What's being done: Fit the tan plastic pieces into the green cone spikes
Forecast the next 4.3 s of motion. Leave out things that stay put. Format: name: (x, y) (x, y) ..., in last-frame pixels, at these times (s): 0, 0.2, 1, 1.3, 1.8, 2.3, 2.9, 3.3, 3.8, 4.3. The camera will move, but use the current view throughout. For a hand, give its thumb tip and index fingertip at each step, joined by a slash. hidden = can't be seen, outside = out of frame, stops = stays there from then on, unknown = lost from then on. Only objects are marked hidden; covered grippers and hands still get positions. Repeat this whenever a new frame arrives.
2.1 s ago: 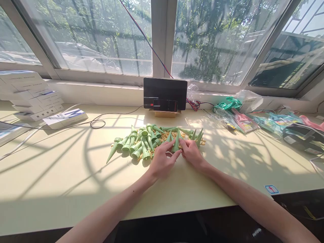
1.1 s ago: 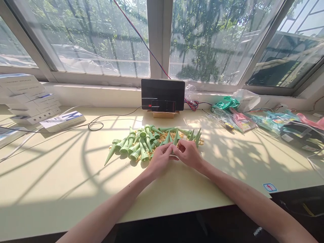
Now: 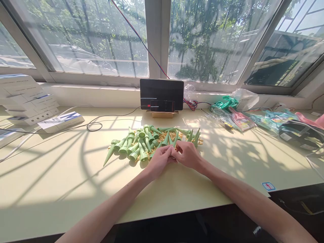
green cone spike: (175, 140) (175, 140) (175, 139) (175, 139) (171, 141) (169, 150) (170, 154) stops
left hand: (178, 146)/(178, 155) (177, 146)/(177, 156) (176, 146)/(179, 154) (176, 146)/(179, 152) (174, 149)/(171, 136) (172, 152)/(172, 149) (173, 155)/(171, 159) (176, 155)/(172, 155) (188, 170)/(177, 180) (188, 171)/(181, 180)
right hand: (173, 149)/(180, 153) (173, 149)/(181, 153) (174, 149)/(181, 152) (174, 148)/(181, 152) (174, 141)/(176, 146) (177, 136)/(178, 141) (176, 137)/(177, 143) (176, 137)/(177, 143) (180, 135)/(178, 146) (180, 136)/(179, 145)

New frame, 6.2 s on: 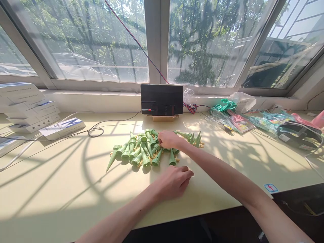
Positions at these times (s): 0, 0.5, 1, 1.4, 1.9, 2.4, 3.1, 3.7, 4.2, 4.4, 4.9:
small tan plastic piece: hidden hidden hidden hidden (161, 137) (177, 145) (175, 147) stops
left hand: (187, 177)/(190, 180) (187, 177)/(191, 179) (186, 177)/(191, 180) (187, 177)/(191, 180) (187, 177)/(190, 181) (175, 150)/(176, 149) (175, 148)/(173, 152) (175, 149)/(175, 155) (178, 151)/(177, 153) (178, 151)/(176, 154) (174, 148)/(174, 153)
right hand: (164, 145)/(162, 146) (161, 144)/(162, 144) (163, 145)/(161, 144) (164, 145)/(161, 145) (162, 140)/(161, 142) (179, 147)/(178, 147) (175, 152)/(174, 149) stops

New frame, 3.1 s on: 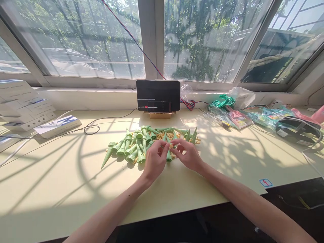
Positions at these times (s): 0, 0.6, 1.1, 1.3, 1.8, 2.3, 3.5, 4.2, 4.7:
green cone spike: (169, 156) (169, 156) (169, 156) (169, 156) (169, 156) (169, 156) (169, 156) (168, 148) (167, 142)
small tan plastic piece: (171, 144) (171, 144) (171, 144) (171, 146) (171, 145) (172, 142) (178, 137) stops
left hand: (170, 145)/(169, 149) (170, 146)/(171, 152) (173, 148)/(172, 150) (173, 148)/(172, 151) (169, 145)/(169, 150) (168, 144)/(168, 149) (173, 156)/(171, 158) (171, 149)/(169, 149) (167, 141)/(165, 141)
right hand: (171, 149)/(170, 146) (173, 146)/(172, 145) (173, 147)/(172, 146) (172, 147)/(171, 147) (171, 148)/(171, 147) (174, 144)/(173, 145) (179, 139)/(177, 141) stops

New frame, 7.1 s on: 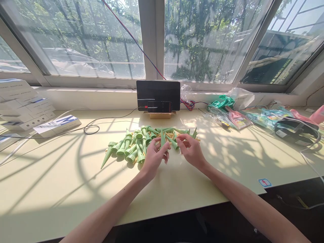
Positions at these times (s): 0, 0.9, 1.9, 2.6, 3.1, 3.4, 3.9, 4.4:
small tan plastic piece: (177, 138) (170, 144) stops
right hand: (177, 140)/(177, 141) (173, 145)/(171, 146) (175, 143)/(175, 143) (173, 145)/(173, 145) (173, 146)/(172, 145) (172, 146)/(172, 145) (173, 146)/(172, 146) (174, 145)/(173, 148)

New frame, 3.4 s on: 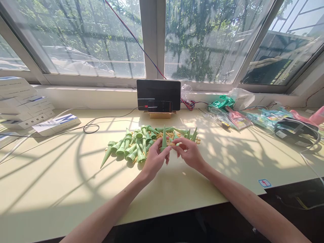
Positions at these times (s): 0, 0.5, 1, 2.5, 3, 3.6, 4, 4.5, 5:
left hand: (173, 146)/(171, 139) (173, 145)/(171, 139) (173, 145)/(172, 139) (170, 142)/(167, 149) stops
right hand: (172, 146)/(172, 145) (173, 146)/(172, 146) (174, 144)/(173, 148) (171, 149)/(171, 148) (172, 146)/(173, 150) (173, 145)/(176, 155) (170, 149)/(170, 149) (171, 147)/(171, 153) (170, 149)/(170, 150)

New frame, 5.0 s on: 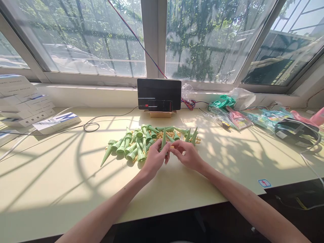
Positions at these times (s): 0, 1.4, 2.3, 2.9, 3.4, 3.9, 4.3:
right hand: (170, 149)/(170, 150) (170, 149)/(171, 150) (171, 148)/(173, 153) (170, 149)/(172, 152) (171, 148)/(175, 155) stops

